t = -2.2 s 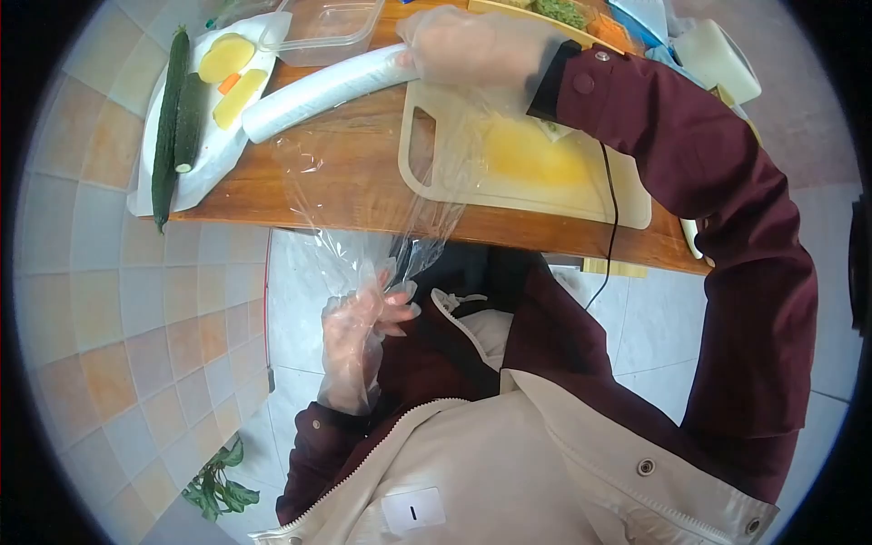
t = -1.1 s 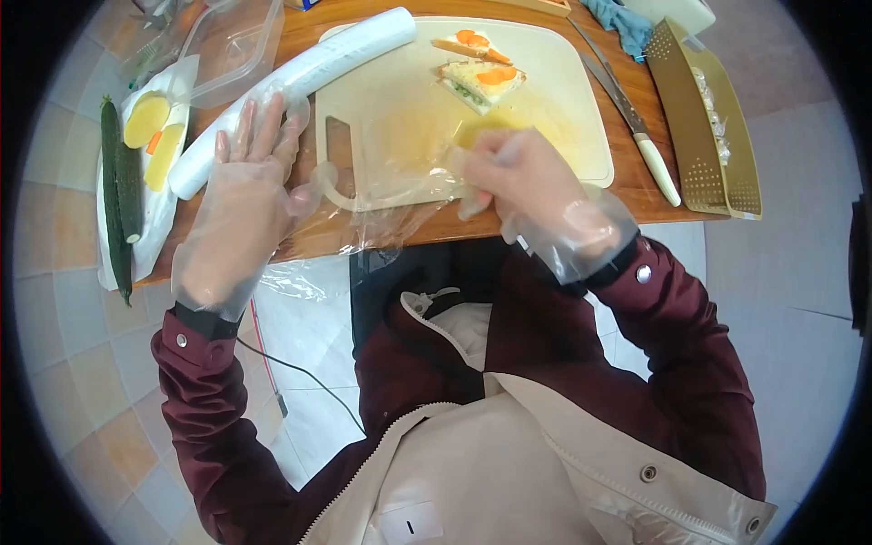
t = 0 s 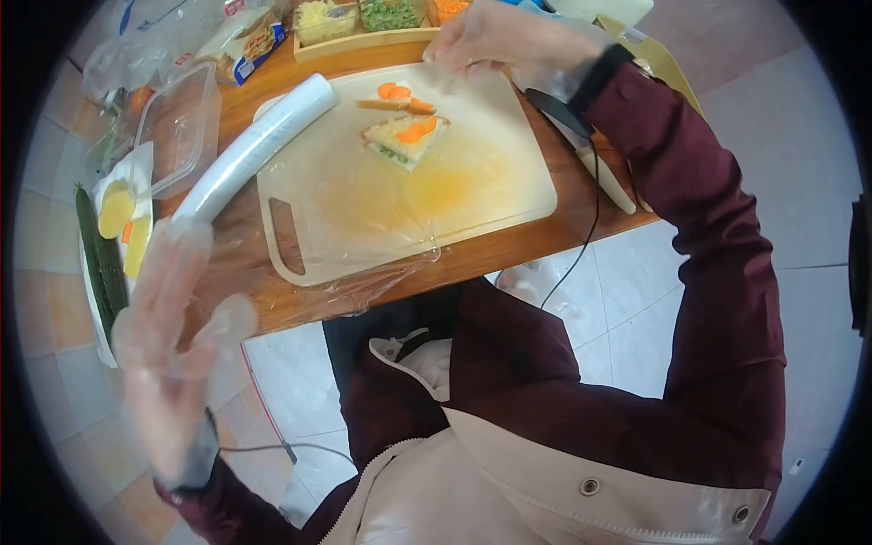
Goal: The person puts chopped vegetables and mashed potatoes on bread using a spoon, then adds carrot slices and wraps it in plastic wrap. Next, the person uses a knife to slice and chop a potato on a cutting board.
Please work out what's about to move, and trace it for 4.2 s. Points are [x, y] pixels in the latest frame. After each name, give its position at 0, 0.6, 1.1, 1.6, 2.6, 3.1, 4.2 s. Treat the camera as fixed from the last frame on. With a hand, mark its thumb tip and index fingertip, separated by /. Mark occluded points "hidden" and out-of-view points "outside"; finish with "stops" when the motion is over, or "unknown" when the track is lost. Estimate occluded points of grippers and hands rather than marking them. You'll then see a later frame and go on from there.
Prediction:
bread triangle with carrot slices: [395, 98] [401, 97] [396, 102] [400, 101] [404, 74] [448, 49] [459, 67]
left hand: [223, 345]/[178, 240] [352, 83]/[361, 68] [356, 103]/[349, 87] [360, 93]/[349, 84] [362, 80]/[360, 65] [316, 73]/[368, 43] [368, 117]/[366, 108]
right hand: [443, 56]/[429, 55] [449, 104]/[461, 107] [449, 106]/[468, 106] [457, 113]/[454, 110] [438, 80]/[420, 74] [495, 37]/[467, 47] [481, 35]/[463, 57]

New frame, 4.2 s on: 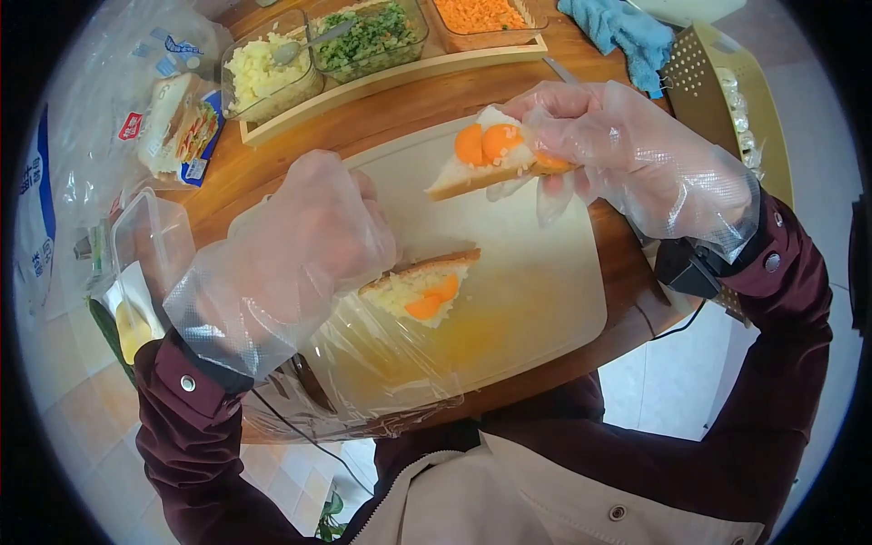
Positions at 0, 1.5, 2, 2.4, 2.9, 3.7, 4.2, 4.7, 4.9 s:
bread triangle with carrot slices: [493, 154] [384, 209] [400, 253] [404, 264] [398, 272] [401, 260] [403, 274] [413, 260] [380, 295]
bread triangle with mashed potato and vegetables: [424, 289] [424, 289] [424, 289] [424, 289] [424, 289] [409, 324] [406, 304] [415, 293] [385, 332]
left hand: [364, 258]/[357, 250] [348, 282]/[335, 243] [350, 301]/[353, 281] [341, 300]/[343, 283] [307, 324]/[294, 287] [328, 476]/[358, 338] [328, 355]/[384, 296] [330, 348]/[389, 290] [300, 433]/[356, 357]
right hand: [532, 130]/[498, 130] [427, 235]/[404, 209] [447, 302]/[433, 261] [441, 319]/[436, 273] [429, 307]/[435, 280] [399, 300]/[431, 270] [390, 311]/[428, 281] [408, 302]/[428, 274] [405, 335]/[389, 299]

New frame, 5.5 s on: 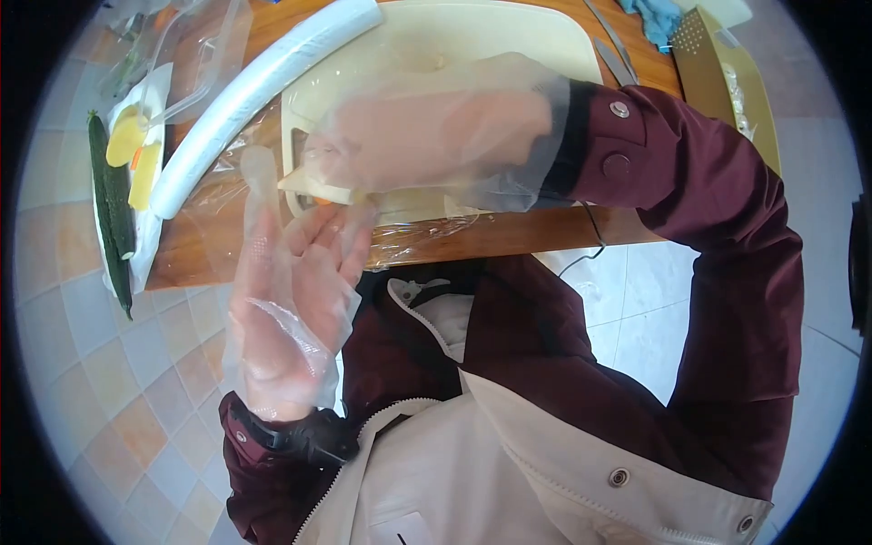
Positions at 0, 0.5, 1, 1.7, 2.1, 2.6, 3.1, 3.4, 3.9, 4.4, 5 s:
sheet of clear plastic wrap: [388, 232] [388, 232] [394, 189] [385, 205] [362, 198] [214, 195] [205, 187] [211, 180] [223, 176] [228, 149] [228, 149]
bread triangle with carrot slices: [320, 184] [359, 156] [359, 156] [359, 156] [359, 156] [359, 156] [357, 168] [357, 175] [355, 187] [360, 175] [345, 183]
bread triangle with mashed potato and vegetables: [324, 202] [370, 164] [370, 164] [370, 164] [370, 164] [370, 164] hidden hidden hidden hidden [335, 209]
left hand: [251, 213]/[308, 174] [240, 286]/[203, 205] [387, 266]/[335, 145] [392, 283]/[346, 150] [363, 287]/[342, 149] [359, 286]/[326, 155] [348, 294]/[326, 195] [326, 285]/[320, 207] [338, 292]/[332, 192] [340, 300]/[344, 174] [320, 309]/[284, 182]
right hand: [350, 182]/[353, 166] [343, 113]/[355, 110] [484, 205]/[463, 166] [481, 212]/[457, 191] [450, 213]/[420, 193] [407, 172]/[350, 155] [336, 143]/[299, 135] [295, 143]/[289, 130] [307, 152]/[315, 141] [352, 137]/[334, 122] [399, 165]/[314, 138]

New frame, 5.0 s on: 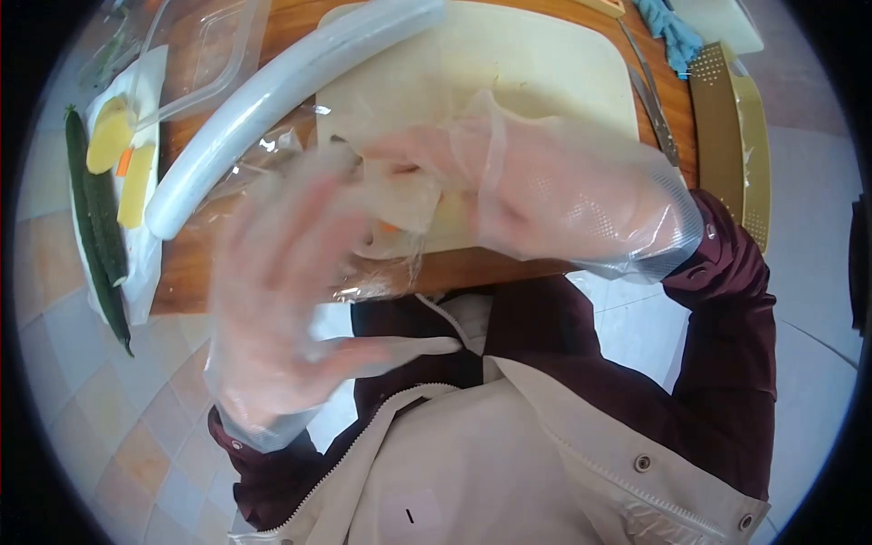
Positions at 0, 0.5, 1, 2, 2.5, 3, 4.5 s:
sheet of clear plastic wrap: [361, 245] [361, 245] [302, 248] [304, 251] [308, 249] [300, 238] [326, 212]
bread triangle with carrot slices: [398, 200] [395, 186] [395, 182] [381, 192] [374, 191] stops
bread triangle with mashed potato and vegetables: [395, 232] [395, 218] [395, 212] [388, 219] [382, 218] [380, 219] [374, 216]
left hand: [403, 350]/[368, 210] [253, 343]/[260, 296] [299, 339]/[312, 320] [223, 385]/[231, 355] [308, 359]/[315, 343] [336, 351]/[338, 346] [240, 324]/[258, 272]
right hand: [489, 195]/[388, 153] [482, 198]/[390, 166] [483, 187]/[396, 159] [474, 212]/[391, 177] [472, 218]/[398, 179] [470, 243]/[403, 213] [462, 212]/[429, 169]

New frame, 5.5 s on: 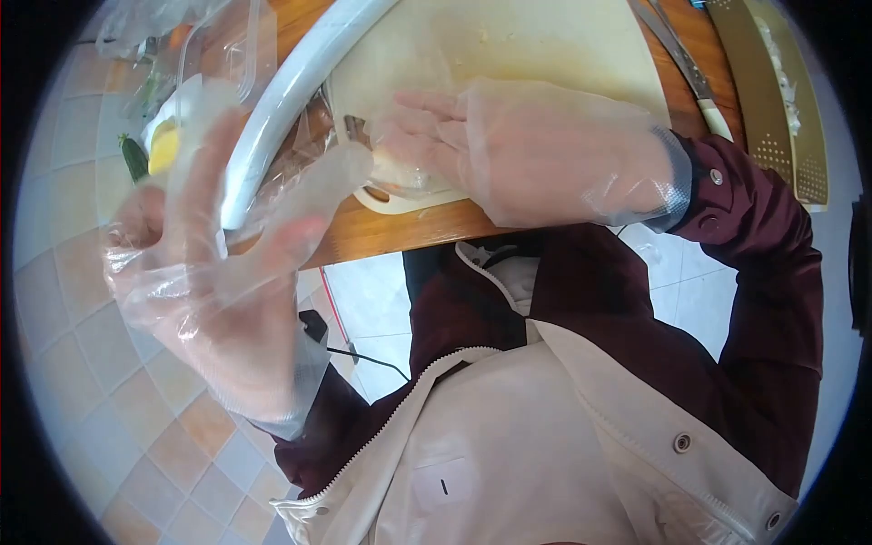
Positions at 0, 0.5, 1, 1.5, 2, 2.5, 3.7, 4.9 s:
roll of plastic wrap: [289, 86] [289, 86] [289, 86] [289, 86] [289, 86] [307, 101] [344, 107] outside
sheet of clear plastic wrap: [320, 150] [361, 135] [381, 139] [407, 132] [364, 101] [364, 101] [350, 136] [298, 88]
bread triangle with carrot slices: [398, 166] [384, 168] [381, 160] [381, 149] [367, 156] [402, 150] hidden hidden
bread triangle with mashed potato and vegetables: [395, 187] [387, 187] [384, 180] [380, 172] hidden hidden hidden hidden
left hand: [305, 213]/[203, 122] [352, 110]/[324, 74] [367, 76]/[362, 57] [406, 82]/[394, 78] [260, 78]/[227, 34] [457, 211]/[406, 118] [441, 184]/[417, 133] [445, 187]/[415, 125]
right hand: [464, 162]/[410, 129] [456, 150]/[433, 123] [462, 161]/[444, 144] [493, 153]/[427, 132] [450, 181]/[402, 161] [371, 15]/[338, 7] [221, 194]/[185, 188] [87, 159]/[96, 102]

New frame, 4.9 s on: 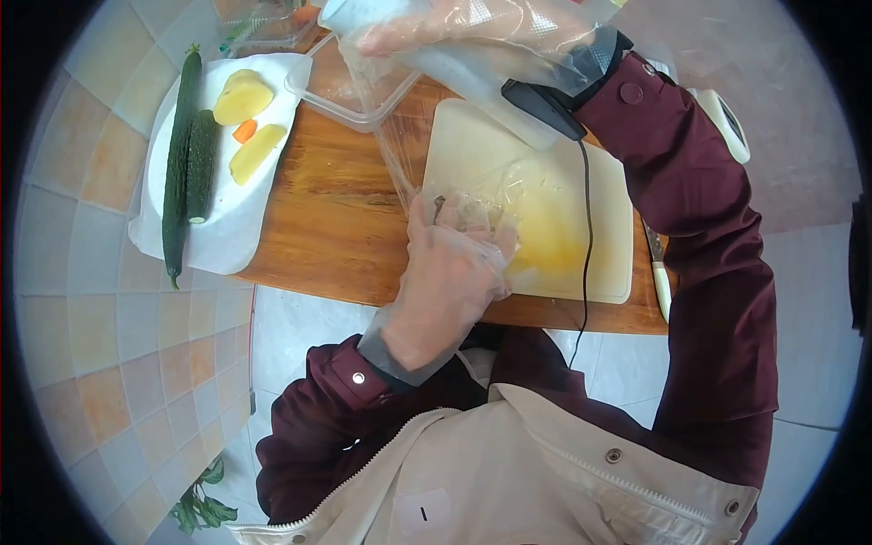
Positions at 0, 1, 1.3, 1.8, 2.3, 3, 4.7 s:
roll of plastic wrap: [463, 75] [488, 72] [489, 74] [501, 84] [493, 92] [504, 66] hidden
sheet of clear plastic wrap: [456, 157] [466, 157] [465, 159] [476, 163] [456, 186] [453, 179] [425, 205]
left hand: [497, 278]/[507, 228] [498, 277]/[505, 228] [494, 277]/[505, 229] [498, 297]/[516, 219] [420, 98]/[399, 113] [402, 140]/[387, 145] unknown
right hand: [355, 42]/outside [397, 35]/outside [406, 33]/outside [416, 42]/outside [379, 49]/outside outside unknown

